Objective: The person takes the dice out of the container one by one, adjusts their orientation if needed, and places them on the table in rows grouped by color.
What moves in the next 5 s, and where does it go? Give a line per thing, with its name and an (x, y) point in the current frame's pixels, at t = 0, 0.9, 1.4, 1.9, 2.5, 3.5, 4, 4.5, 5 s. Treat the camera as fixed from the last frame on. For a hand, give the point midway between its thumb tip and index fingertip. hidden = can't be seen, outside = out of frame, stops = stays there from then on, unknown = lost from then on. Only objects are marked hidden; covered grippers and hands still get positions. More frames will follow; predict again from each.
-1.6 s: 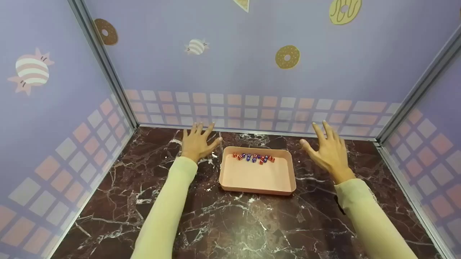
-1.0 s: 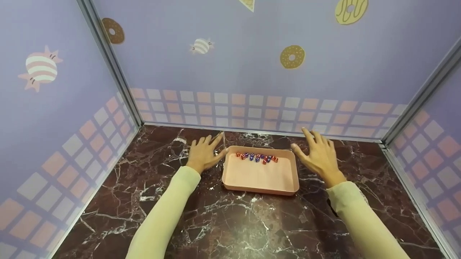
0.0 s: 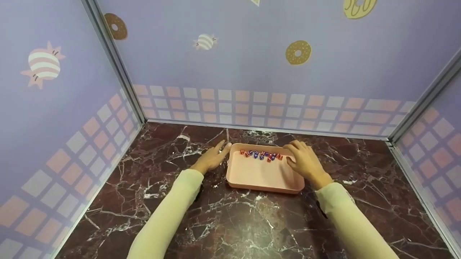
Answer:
red die: (269, 160) (269, 160) (269, 160) (267, 159) (268, 159) (269, 160) (266, 167) (264, 170) (248, 172)
left hand: (224, 139) (226, 153) (230, 163) stops
right hand: (283, 150) (267, 155) (267, 157) (266, 156) (268, 158) (267, 160) (265, 166) (262, 172) (245, 172)

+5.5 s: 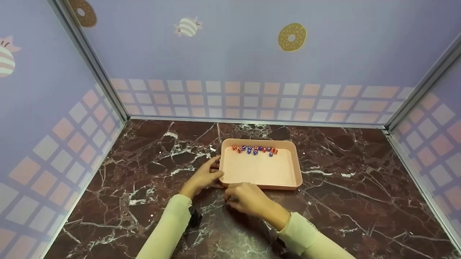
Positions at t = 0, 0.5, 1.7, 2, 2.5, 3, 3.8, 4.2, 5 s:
right hand: (225, 199) (224, 200) (222, 199) (222, 187) (232, 171) (243, 159) (240, 148) (239, 147) (239, 154)

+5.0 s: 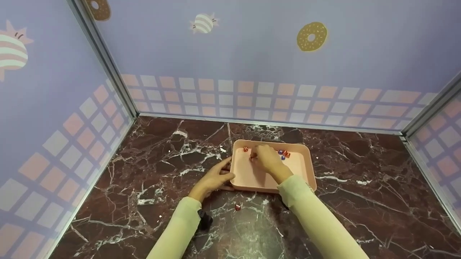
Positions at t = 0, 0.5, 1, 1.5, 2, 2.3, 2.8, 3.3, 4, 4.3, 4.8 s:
red die: (253, 156) (258, 165) (261, 168) (259, 168) (258, 172) (253, 190) (254, 207) stops
right hand: (250, 156) (257, 166) (258, 169) (257, 165) (255, 171) (250, 189) (251, 206) (250, 206) (249, 205) (255, 194) (271, 174)

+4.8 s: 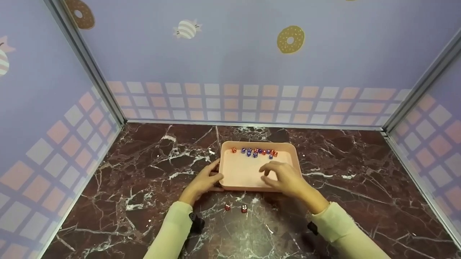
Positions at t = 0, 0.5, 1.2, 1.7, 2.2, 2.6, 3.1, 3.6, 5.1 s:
red die: (274, 154) (274, 154) (274, 154) (275, 154) (275, 154) (278, 157) (279, 164) (280, 173) (260, 201)
right hand: (258, 172) (274, 158) (274, 152) (274, 150) (276, 154) (277, 157) (276, 166) (278, 174) (258, 196)

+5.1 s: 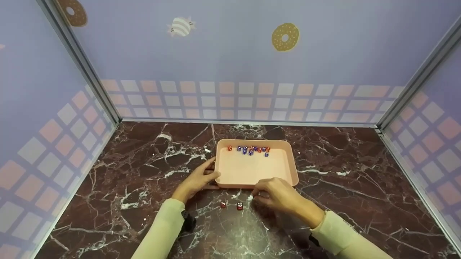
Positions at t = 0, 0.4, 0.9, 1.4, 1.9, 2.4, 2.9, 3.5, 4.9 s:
red die: (229, 148) (229, 148) (229, 148) (229, 148) (229, 148) (229, 148) (229, 148) (229, 149) (258, 171)
right hand: (253, 193) (254, 201) (253, 203) (249, 190) (243, 161) (232, 150) (229, 147) (228, 148) (257, 170)

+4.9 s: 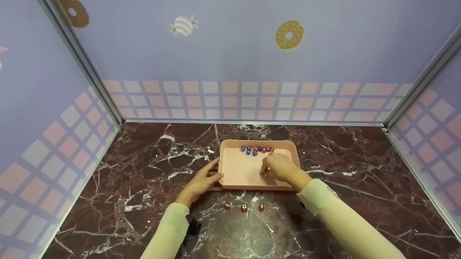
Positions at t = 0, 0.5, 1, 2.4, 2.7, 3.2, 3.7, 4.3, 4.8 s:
red die: (263, 171) (268, 171) (275, 192) (277, 207) stops
right hand: (261, 171) (265, 170) (271, 192) (269, 185) (268, 170) (263, 151) (256, 147) (257, 147) (259, 151)

